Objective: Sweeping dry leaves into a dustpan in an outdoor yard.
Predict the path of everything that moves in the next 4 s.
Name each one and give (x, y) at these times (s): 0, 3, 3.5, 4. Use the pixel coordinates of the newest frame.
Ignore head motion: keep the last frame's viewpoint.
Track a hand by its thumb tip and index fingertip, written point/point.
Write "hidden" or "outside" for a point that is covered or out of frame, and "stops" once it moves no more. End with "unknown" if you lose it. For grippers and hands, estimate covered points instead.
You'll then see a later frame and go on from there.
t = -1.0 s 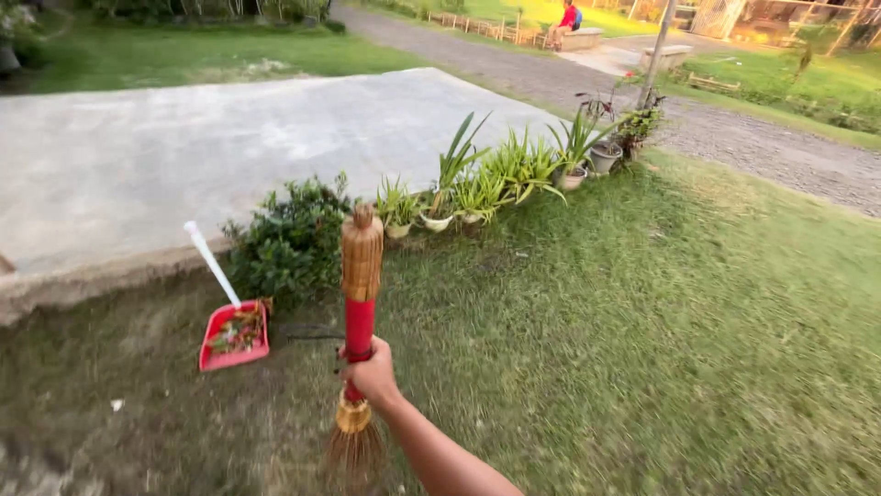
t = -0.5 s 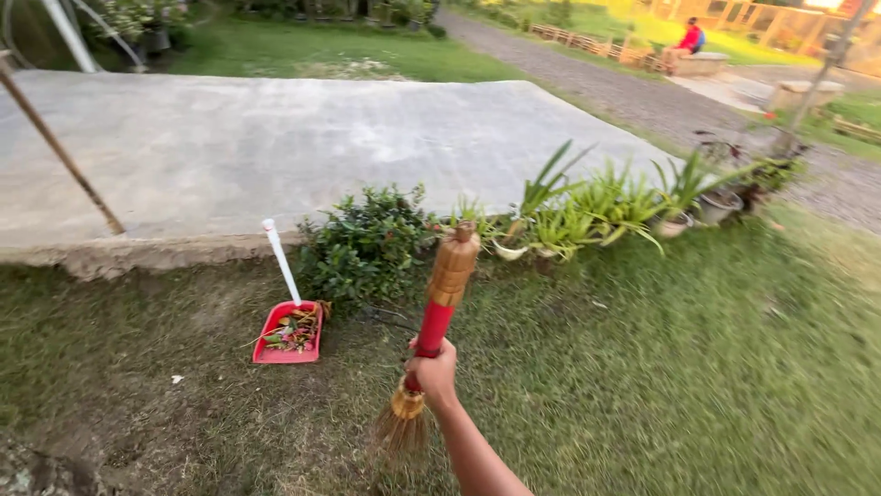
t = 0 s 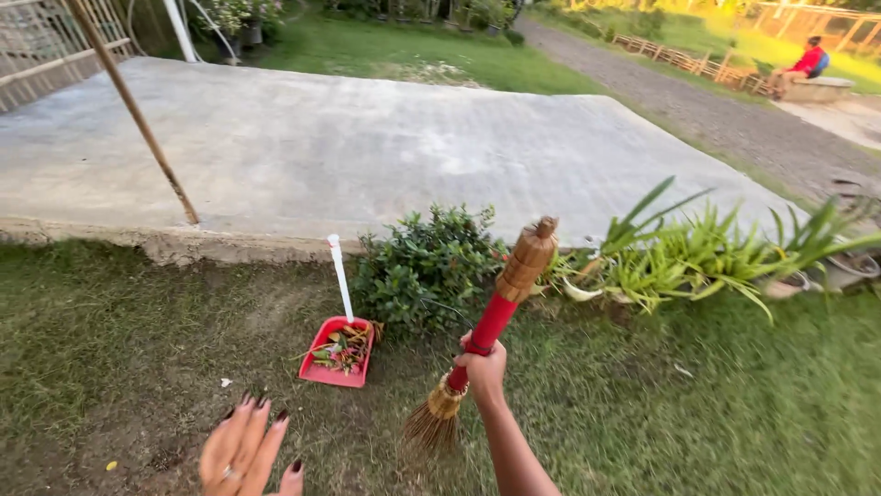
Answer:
stick broom with red handle: (464, 369) (474, 300) (471, 303) (489, 302)
red dustpan with white handle: (340, 351) hidden hidden (343, 328)
right hand: (458, 359)/(466, 342) (468, 296)/(474, 285) (467, 293)/(473, 282) (485, 289)/(492, 279)

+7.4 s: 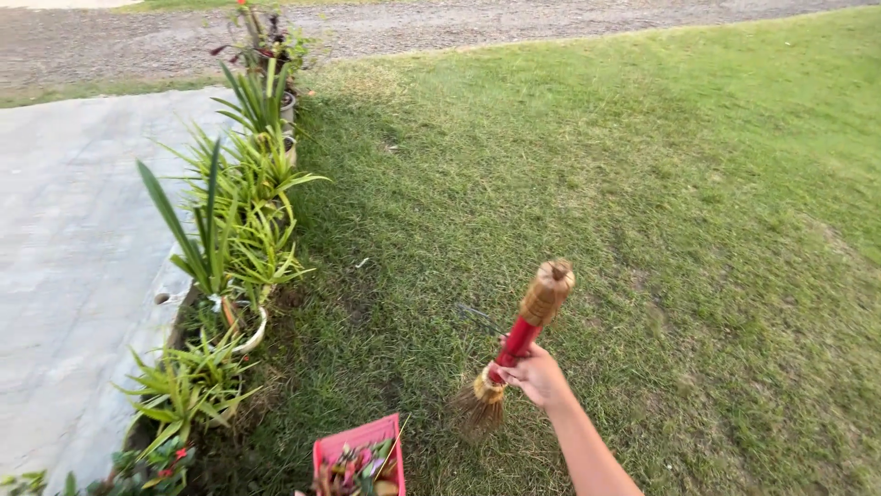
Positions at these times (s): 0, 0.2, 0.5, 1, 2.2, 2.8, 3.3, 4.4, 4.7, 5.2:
stick broom with red handle: (505, 361) (509, 376) (519, 390) (581, 418) outside outside outside outside outside outside
red dustpan with white handle: hidden (359, 439) (373, 389) (401, 398) (702, 462) outside outside outside outside outside
right hand: (509, 358)/(505, 337) (534, 342)/(515, 344) (527, 369)/(518, 355) (605, 402)/(580, 405) outside outside outside outside outside outside

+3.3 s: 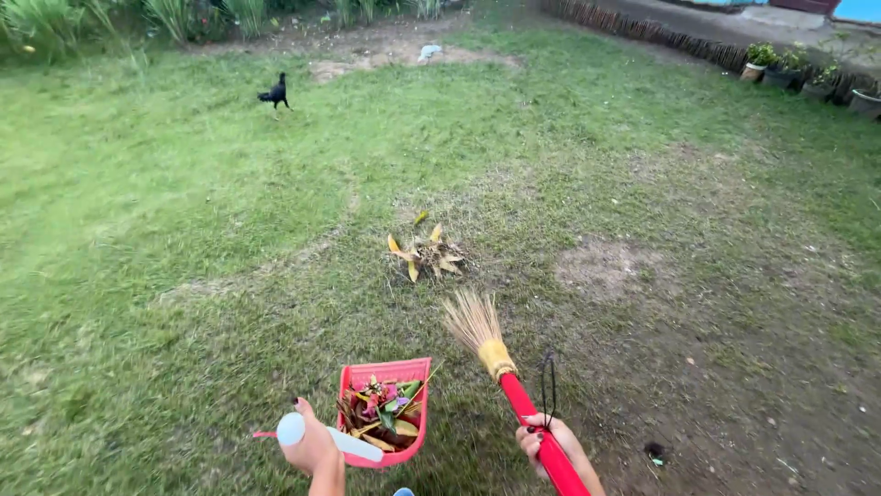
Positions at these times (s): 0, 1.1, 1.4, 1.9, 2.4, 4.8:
stick broom with red handle: (518, 395) (515, 307) (514, 305) (536, 291) (528, 324) hidden
red dustpan with white handle: (383, 411) (391, 318) (390, 321) (393, 318) (400, 323) (392, 345)
left hand: (298, 397)/(302, 414) (337, 309)/(336, 320) (337, 318)/(334, 328) (354, 317)/(346, 320) (372, 322)/(359, 326) (380, 340)/(375, 351)
right hand: (529, 413)/(529, 426) (523, 327)/(521, 333) (519, 331)/(519, 328) (538, 314)/(538, 301) (548, 348)/(539, 331) unknown

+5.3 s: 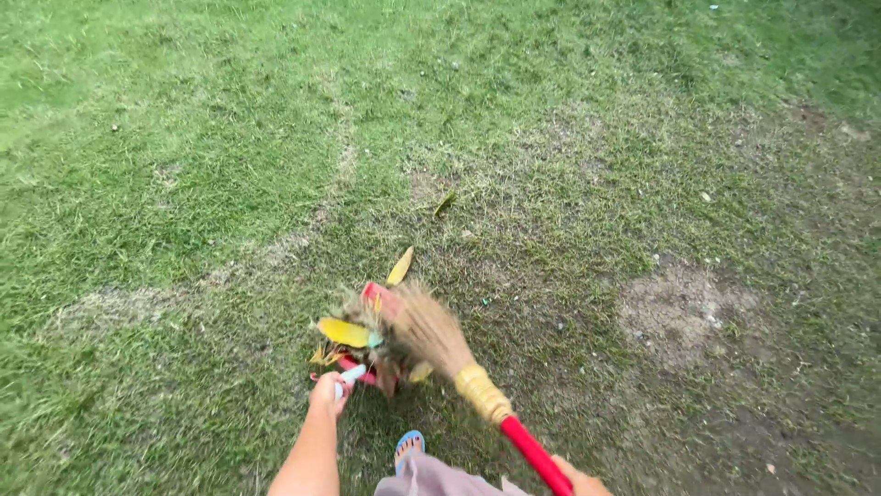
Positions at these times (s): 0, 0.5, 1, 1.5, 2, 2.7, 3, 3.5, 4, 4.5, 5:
stick broom with red handle: hidden (579, 432) (545, 400) (501, 431) (509, 399) (481, 380) (452, 323) (461, 265) (461, 246) (468, 280) (501, 310)
red dustpan with white handle: (372, 336) (389, 308) (376, 255) (374, 198) (349, 206) (320, 213) (295, 227) (286, 266) (294, 283) (305, 287) (348, 304)
pile of dry leaves and grass: (372, 335) (386, 312) (377, 256) (370, 203) (346, 206) (318, 215) (293, 231) (286, 274) (294, 289) (305, 294) (345, 310)
left hand: (344, 373)/(347, 371) (351, 343)/(350, 337) (318, 252)/(320, 251) (288, 189)/(296, 194) (248, 198)/(263, 203) (189, 231)/(207, 235) (161, 252)/(180, 250) (160, 328)/(177, 327) (175, 363)/(208, 367) (188, 369)/(212, 371) (237, 356)/(253, 363)

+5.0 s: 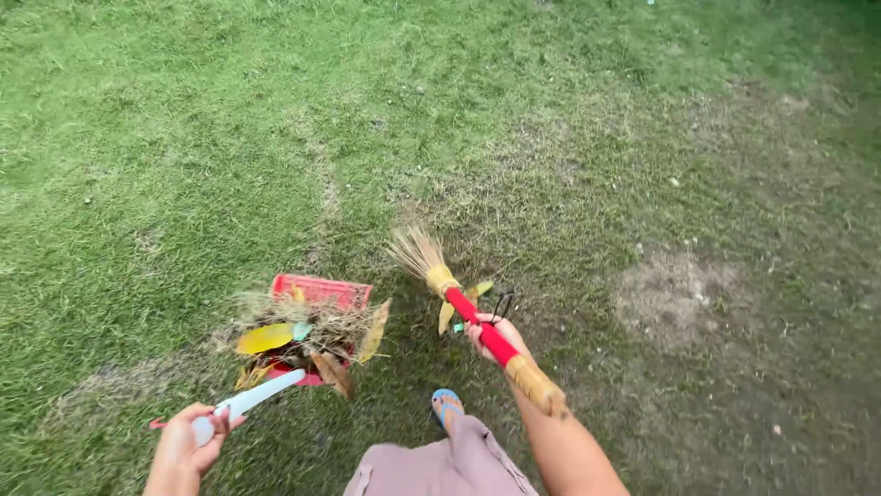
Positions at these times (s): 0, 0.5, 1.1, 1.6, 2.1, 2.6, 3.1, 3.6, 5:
stick broom with red handle: (463, 304) (520, 353) (560, 366) (570, 389) (533, 418) (508, 450) (526, 377) (545, 414) (502, 440)
red dustpan with white handle: (314, 329) (357, 359) (363, 399) (368, 393) (372, 385) (368, 392) (372, 388) (368, 388) (356, 379)
pile of dry leaves and grass: (312, 335) (353, 367) (360, 401) (362, 397) (366, 387) (366, 393) (371, 388) (368, 387) (355, 380)
left hand: (208, 409)/(227, 410) (267, 418)/(279, 418) (317, 424)/(317, 425) (344, 393)/(333, 391) (352, 387)/(338, 384) (357, 386)/(341, 382) (360, 386)/(344, 385) (361, 383)/(351, 381) (335, 416)/(335, 414)
right hand: (479, 316)/(469, 323) (548, 390)/(541, 388) (561, 401)/(572, 393) (608, 438)/(595, 394) (581, 475)/(560, 426) outside/(535, 466) (554, 422)/(550, 393) (615, 478)/(575, 422) outside/(533, 447)

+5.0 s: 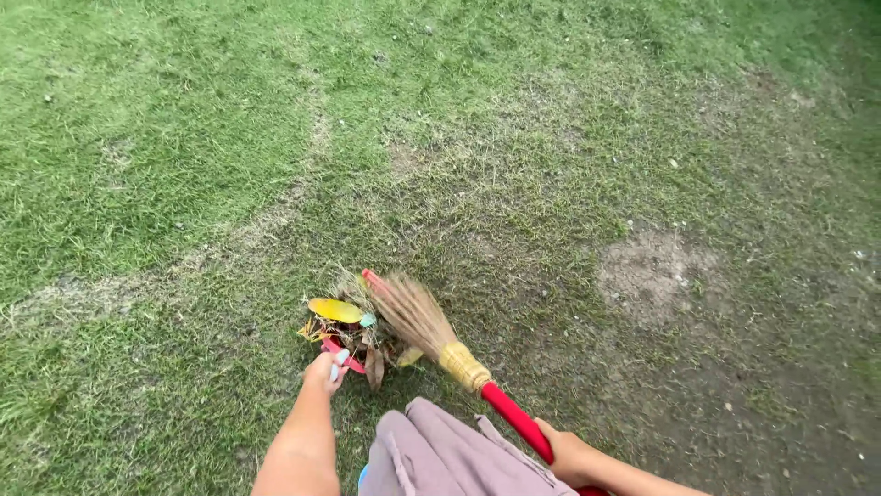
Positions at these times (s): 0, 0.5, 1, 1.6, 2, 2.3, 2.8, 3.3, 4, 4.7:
stick broom with red handle: (504, 405) (542, 400) (576, 396) (619, 385) (590, 386) (602, 384) (657, 414) (744, 424) (861, 394) outside
red dustpan with white handle: (363, 325) (393, 246) (399, 227) (431, 234) (470, 226) (509, 222) (552, 248) (647, 257) (745, 260) (879, 294)
pile of dry leaves and grass: (362, 327) (386, 248) (403, 225) (445, 229) (483, 226) (519, 225) (566, 255) (662, 263) (765, 271) outside
left hand: (339, 357)/(337, 355) (355, 310)/(359, 306) (374, 239)/(374, 239) (419, 213)/(422, 218) (447, 207)/(446, 218) (490, 195)/(488, 206) (559, 215)/(555, 224) (641, 224)/(636, 233) (762, 241)/(755, 247) (880, 263)/(870, 269)

